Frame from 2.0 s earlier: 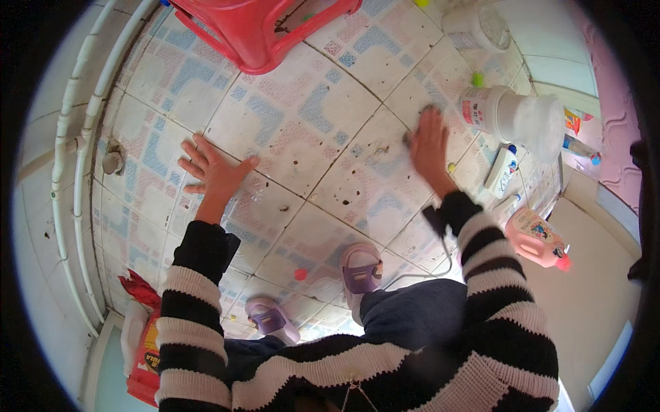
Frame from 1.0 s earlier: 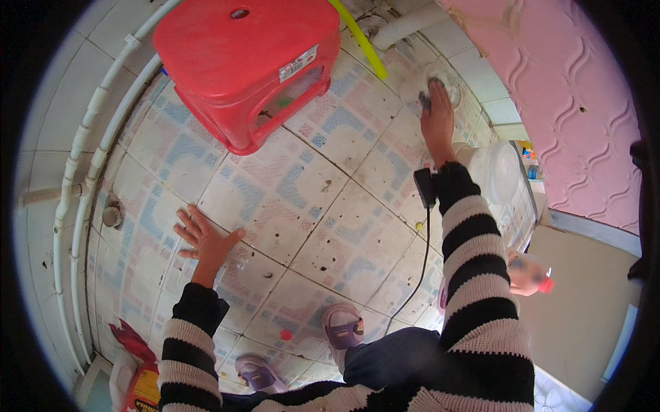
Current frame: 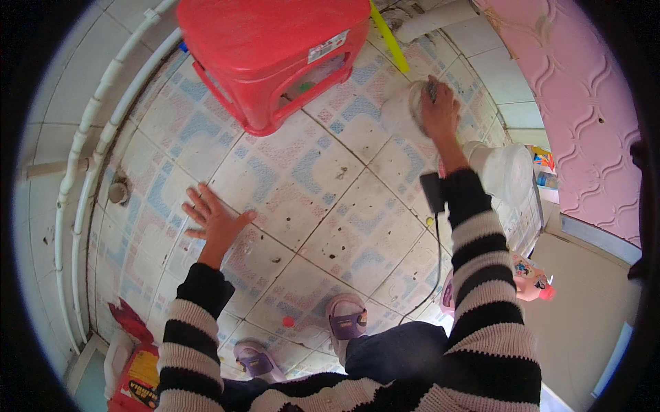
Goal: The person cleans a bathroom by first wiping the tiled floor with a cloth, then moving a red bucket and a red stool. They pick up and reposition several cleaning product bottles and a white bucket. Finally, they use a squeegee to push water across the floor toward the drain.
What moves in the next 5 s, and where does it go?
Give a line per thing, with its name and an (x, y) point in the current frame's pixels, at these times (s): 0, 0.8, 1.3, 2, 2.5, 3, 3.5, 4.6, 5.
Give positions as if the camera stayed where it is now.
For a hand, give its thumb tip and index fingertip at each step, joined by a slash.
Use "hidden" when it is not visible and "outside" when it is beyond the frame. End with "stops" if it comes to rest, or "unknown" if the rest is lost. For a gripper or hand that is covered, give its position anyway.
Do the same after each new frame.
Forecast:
steel wool scourer: (431, 92) (326, 235) (325, 235) (327, 250) (350, 209) (369, 201) (402, 210) (471, 197) (339, 203)
small white plastic tub: (412, 107) (337, 208) (347, 204) (340, 214) (347, 204) (351, 203) (355, 205) (345, 192) (354, 177)
left hand: (253, 214)/(200, 186) (327, 254)/(317, 172) (319, 196)/(325, 174) (316, 197)/(317, 185) (321, 205)/(321, 187) (323, 203)/(321, 187) (326, 203)/(325, 186) (325, 203)/(313, 185) (323, 207)/(318, 190)
right hand: (422, 92)/(430, 78) (329, 231)/(320, 208) (339, 237)/(329, 224) (339, 252)/(334, 243) (364, 206)/(362, 200) (381, 199)/(384, 196) (414, 209)/(416, 206) (478, 209)/(483, 192) (351, 201)/(345, 180)

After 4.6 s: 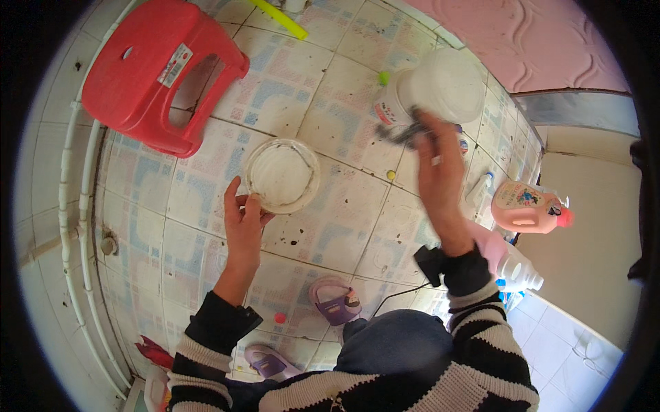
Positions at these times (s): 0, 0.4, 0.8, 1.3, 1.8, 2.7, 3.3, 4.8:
steel wool scourer: (404, 130) (272, 188) (316, 161) (288, 129) (315, 163) hidden hidden (388, 150)
small white plastic tub: (282, 176) (277, 159) (267, 165) (272, 168) (257, 173) (261, 163) (211, 228) (190, 250)
left hand: (257, 193)/(248, 180) (256, 198)/(253, 183) (240, 211)/(231, 195) (279, 220)/(266, 199) (219, 232)/(182, 209) (226, 239)/(178, 222) (198, 331)/(184, 327) outside
right hand: (420, 141)/(417, 118) (281, 182)/(264, 164) (310, 161)/(294, 150) (273, 141)/(258, 120) (300, 170)/(272, 144) (303, 190)/(315, 118) (261, 213)/(239, 181) (239, 385)/(224, 362)

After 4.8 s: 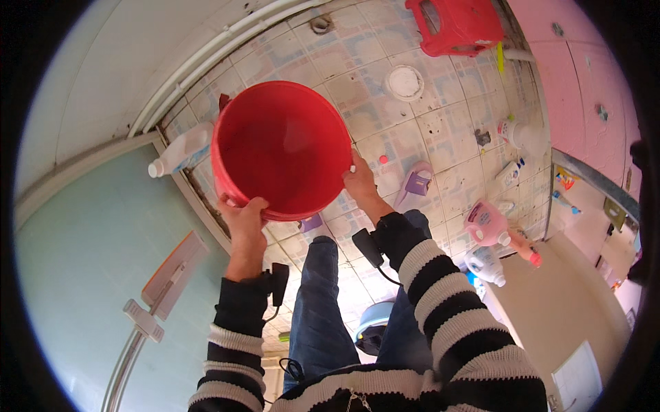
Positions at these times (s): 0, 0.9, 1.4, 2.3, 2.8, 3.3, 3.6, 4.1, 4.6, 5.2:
red plastic bucket: (282, 150) (342, 114) (313, 116) (263, 173) (360, 137) (461, 124) (461, 124) (466, 122) (433, 127) (437, 121)
left hand: (265, 200)/(234, 189) (357, 109)/(322, 102) (268, 138)/(255, 132) (217, 217)/(217, 207) (326, 192)/(300, 182) (474, 141)/(485, 119) (491, 117)/(494, 96) (489, 94)/(480, 92) (481, 109)/(463, 103) (471, 112)/(455, 110)
right hand: (343, 170)/(350, 147) (396, 148)/(393, 141) (370, 148)/(379, 126) (475, 216)/(473, 199) (401, 191)/(398, 186) (503, 151)/(493, 151) (510, 136)/(502, 142) (510, 131)/(501, 142) (511, 142)/(501, 151) (502, 145)/(498, 148)

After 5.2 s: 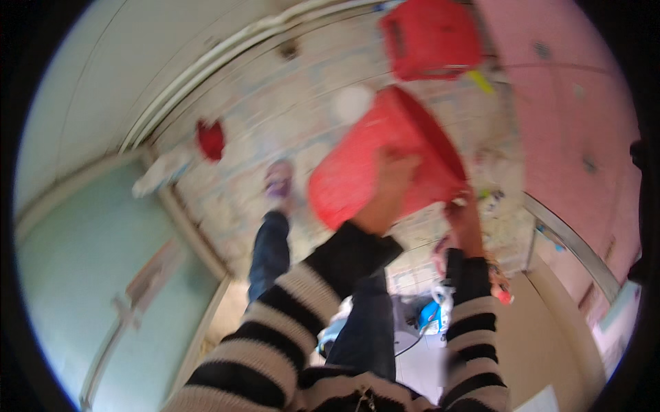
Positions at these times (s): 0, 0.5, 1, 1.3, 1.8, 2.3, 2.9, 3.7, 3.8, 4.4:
red plastic bucket: (387, 160) (404, 169) (419, 161) (419, 163) (410, 164) (431, 155) (430, 152) (420, 163) (415, 166) (461, 151)
left hand: (418, 155)/(405, 150) (410, 182)/(399, 173) (446, 144)/(455, 122) (444, 142)/(452, 120) (456, 135)/(454, 130) (487, 121)/(480, 120) (487, 123)/(476, 119) (431, 201)/(396, 187) (432, 207)/(397, 191) (351, 199)/(338, 184)
right hand: (468, 186)/(462, 188) (461, 207)/(450, 210) (481, 169)/(470, 177) (459, 184)/(454, 181) (404, 238)/(398, 234) (428, 255)/(422, 248) (433, 249)/(425, 242) (459, 232)/(439, 229) (454, 231)/(437, 230) (456, 214)/(464, 205)

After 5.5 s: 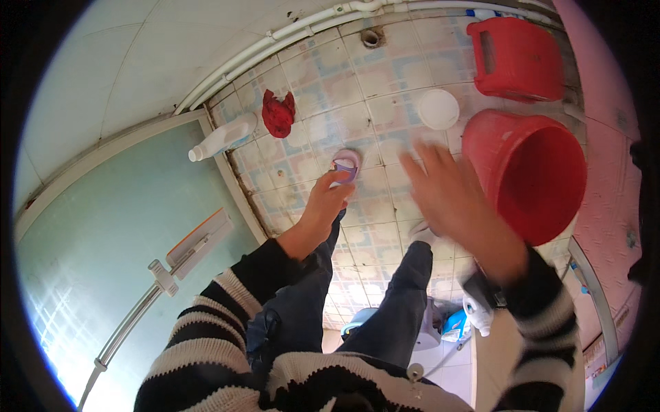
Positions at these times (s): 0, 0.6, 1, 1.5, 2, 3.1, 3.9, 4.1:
left hand: (352, 182)/(347, 173) (290, 111)/(271, 106) (299, 114)/(296, 109) (451, 170)/(443, 129) unknown
right hand: (430, 190)/(418, 161) (436, 135)/(442, 107) (425, 152)/(441, 129) (467, 220)/(490, 203) (535, 320)/(555, 311) (537, 324)/(550, 311) (520, 219)/(516, 215) (516, 228)/(513, 219)

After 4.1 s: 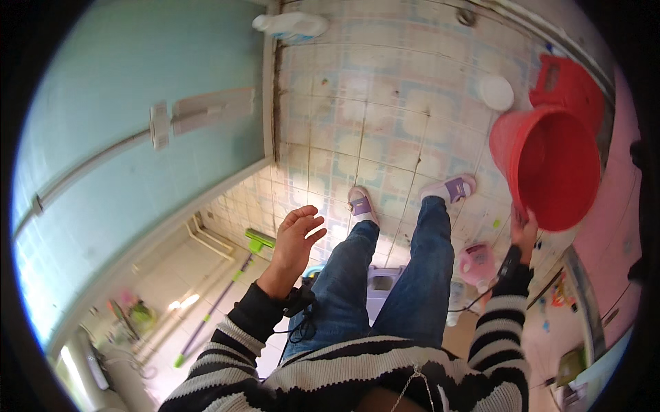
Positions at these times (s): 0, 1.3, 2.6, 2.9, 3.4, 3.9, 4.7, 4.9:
red plastic bucket: (547, 167) (290, 166) (213, 197) (207, 185) (194, 202) (197, 211) (176, 225) (176, 225)
left hand: (310, 217)/(311, 209) (256, 307)/(257, 303) (254, 323)/(259, 320) (232, 306)/(238, 304) (198, 242)/(205, 242) (206, 224)/(209, 222) (178, 235)/(180, 240) (154, 246)/(154, 250)
right hand: (527, 208)/(526, 201) (316, 211)/(319, 203) (215, 210)/(219, 205) (207, 195)/(211, 193) (197, 206)/(199, 206) (194, 212)/(202, 200) (213, 200)/(221, 196) (196, 198)/(201, 194)

